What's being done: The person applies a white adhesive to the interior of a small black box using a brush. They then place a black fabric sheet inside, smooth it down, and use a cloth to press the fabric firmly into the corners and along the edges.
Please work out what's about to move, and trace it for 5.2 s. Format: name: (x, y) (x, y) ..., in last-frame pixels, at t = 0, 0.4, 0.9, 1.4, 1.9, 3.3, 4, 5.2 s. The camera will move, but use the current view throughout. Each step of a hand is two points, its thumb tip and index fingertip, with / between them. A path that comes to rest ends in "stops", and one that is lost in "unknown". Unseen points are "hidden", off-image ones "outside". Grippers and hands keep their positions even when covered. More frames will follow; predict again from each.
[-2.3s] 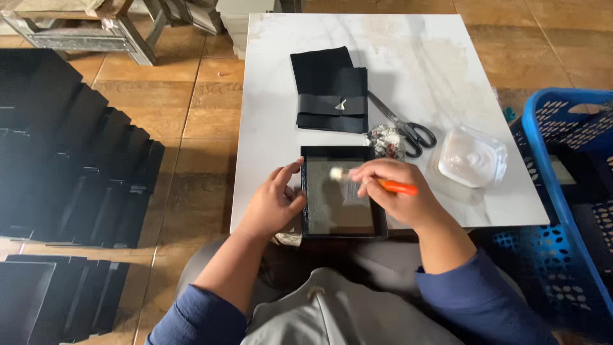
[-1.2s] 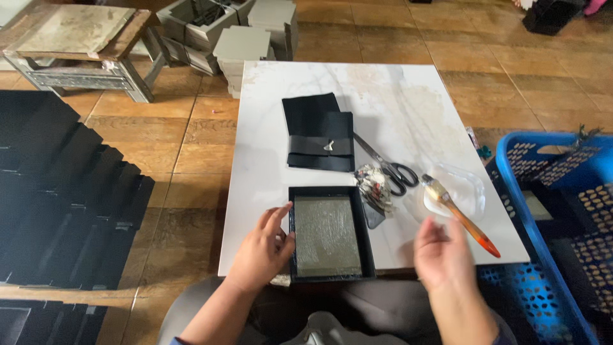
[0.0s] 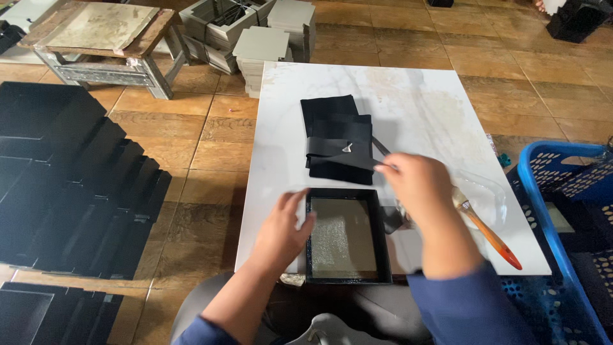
small black box: (346, 236) (342, 247) (332, 226) stops
black fabric sheet: (345, 161) (412, 195) (388, 222) (359, 206) (335, 222) (328, 229) stops
left hand: (311, 215)/(308, 188) (303, 201)/(300, 204) (281, 241)/(281, 206) (286, 242)/(284, 208) (286, 242)/(286, 207) (287, 243)/(285, 208) (284, 247)/(285, 210) (290, 245)/(287, 214)
right hand: (381, 170)/(384, 164) (467, 204)/(475, 192) (426, 234)/(423, 218) (397, 213)/(396, 194) (367, 227)/(364, 208) (323, 250)/(326, 226) (299, 253)/(313, 246) (344, 227)/(351, 219)

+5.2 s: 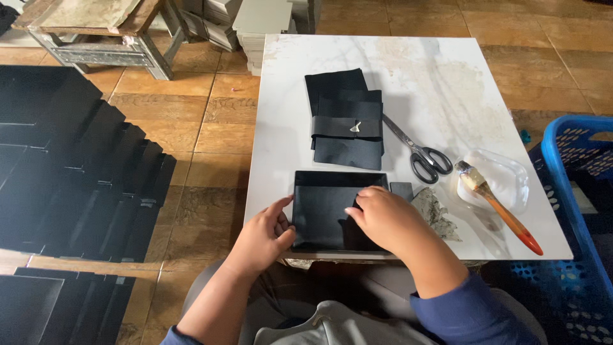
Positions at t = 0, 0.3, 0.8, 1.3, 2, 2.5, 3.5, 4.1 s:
small black box: (341, 212) (344, 213) (345, 209) (345, 213) (352, 227) (345, 215) (363, 223) (360, 222)
black fabric sheet: (338, 217) (342, 218) (344, 215) (344, 219) (352, 229) (344, 220) (357, 228) (355, 224)
crumpled stained cloth: (433, 215) (433, 215) (433, 215) (433, 215) (433, 215) (433, 215) (338, 186) (362, 266)
left hand: (295, 231)/(292, 200) (298, 210)/(286, 168) (320, 185)/(315, 172) (326, 189)/(312, 150) (316, 280)/(325, 251) (311, 256)/(316, 247) (307, 206)/(320, 189) (307, 203)/(318, 188)
right hand: (352, 213)/(360, 204) (368, 200)/(368, 191) (370, 204)/(377, 183) (380, 191)/(374, 177) (393, 264)/(377, 245) (370, 267)/(375, 250) (340, 190)/(339, 190) (377, 253)/(370, 263)

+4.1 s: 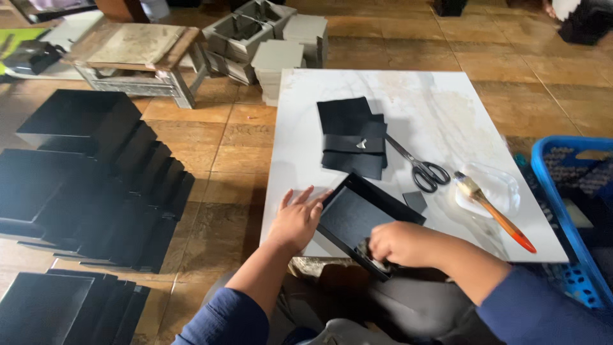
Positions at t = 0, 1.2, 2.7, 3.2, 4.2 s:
small black box: (367, 224) (364, 227) (348, 225) stops
black fabric sheet: (362, 226) (358, 229) (345, 226) (346, 225) (349, 229)
crumpled stained cloth: (370, 253) hidden (398, 221) (363, 231) (377, 221)
left hand: (320, 206)/(329, 195) (321, 205)/(329, 197) (366, 251)/(380, 239) (339, 235)/(341, 233) (347, 220)/(341, 230)
right hand: (383, 254)/(377, 264) (388, 224)/(389, 235) (377, 196)/(369, 180) stops

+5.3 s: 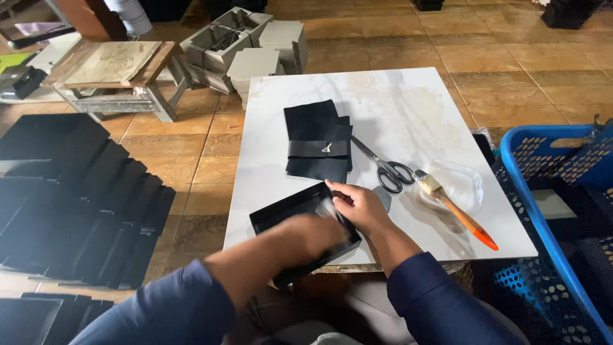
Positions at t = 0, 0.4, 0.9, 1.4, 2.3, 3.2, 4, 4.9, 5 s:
crumpled stained cloth: (330, 218) (313, 186) (324, 204) (327, 212) (332, 238) (321, 212) (325, 202) (288, 286) (305, 273)
left hand: (335, 243)/(343, 236) (317, 210)/(321, 205) (319, 210)/(317, 208) (317, 216)/(320, 211) (337, 244)/(340, 248) (316, 220)/(318, 215) (321, 211)/(320, 203) (324, 267)/(288, 285) (332, 261)/(301, 277)

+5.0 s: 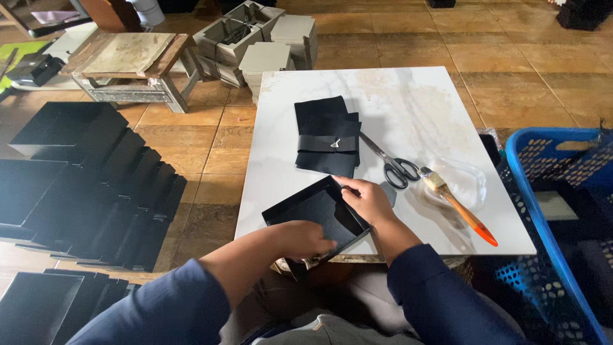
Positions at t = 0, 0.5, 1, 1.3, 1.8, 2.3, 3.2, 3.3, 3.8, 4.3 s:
crumpled stained cloth: (312, 257) (305, 242) (296, 225) (375, 205) (378, 193) stops
small gray scraper card: (388, 193) (388, 193) (388, 193) (388, 193) (380, 196) (386, 189) (336, 199) (337, 211) (334, 193) (330, 198)
left hand: (338, 247)/(308, 261) (342, 236)/(330, 236) (296, 229)/(288, 222) (279, 214)/(274, 185) (284, 247)/(289, 216) (293, 218)/(290, 188) (295, 217)/(290, 186) (294, 215)/(289, 187) (292, 213)/(290, 188) (294, 211)/(290, 181)
right hand: (344, 195)/(334, 179) (344, 194)/(335, 178) (348, 212)/(331, 190) (386, 209)/(373, 197) (383, 202)/(383, 201) (381, 189)/(381, 181) (353, 196)/(349, 207) (348, 211)/(347, 218) (356, 190)/(350, 201) (343, 199)/(345, 201)

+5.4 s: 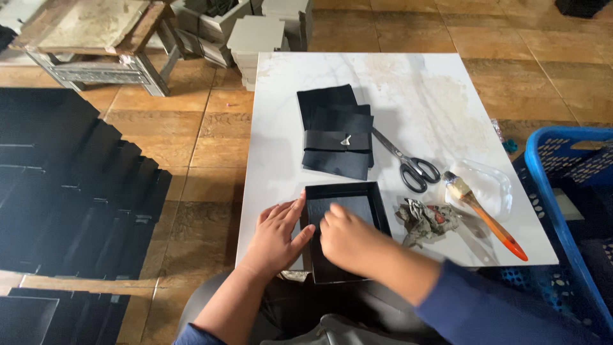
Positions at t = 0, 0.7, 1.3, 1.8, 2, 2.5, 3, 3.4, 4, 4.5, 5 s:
small black box: (348, 231) (347, 231) (347, 235) (349, 236) (348, 235) (347, 235) (348, 235) (349, 233) (339, 228) (352, 231) (363, 236)
black fabric sheet: (345, 234) (345, 235) (345, 238) (346, 241) (344, 240) (344, 240) (345, 240) (346, 239) (338, 232) (351, 236) (361, 238)
small gray scraper card: hidden hidden hidden hidden hidden hidden hidden hidden (399, 222) (343, 209) (331, 231)
left hand: (313, 229)/(303, 195) (312, 227)/(303, 194) (311, 228)/(305, 194) (312, 228)/(308, 194) (311, 226)/(306, 192) (310, 227)/(310, 193) (314, 230)/(313, 198) (315, 228)/(312, 198) (286, 217)/(289, 198) (306, 223)/(307, 211) (310, 231)/(313, 226)
right hand: (325, 234)/(334, 241) (329, 242)/(332, 244) (327, 244)/(336, 245) (323, 208)/(326, 211) (341, 206)/(345, 207) (341, 207)/(346, 208) (359, 201)/(361, 208) (378, 216)/(380, 223) (407, 228)/(408, 221) (349, 212)/(355, 214) (340, 239)/(347, 241)

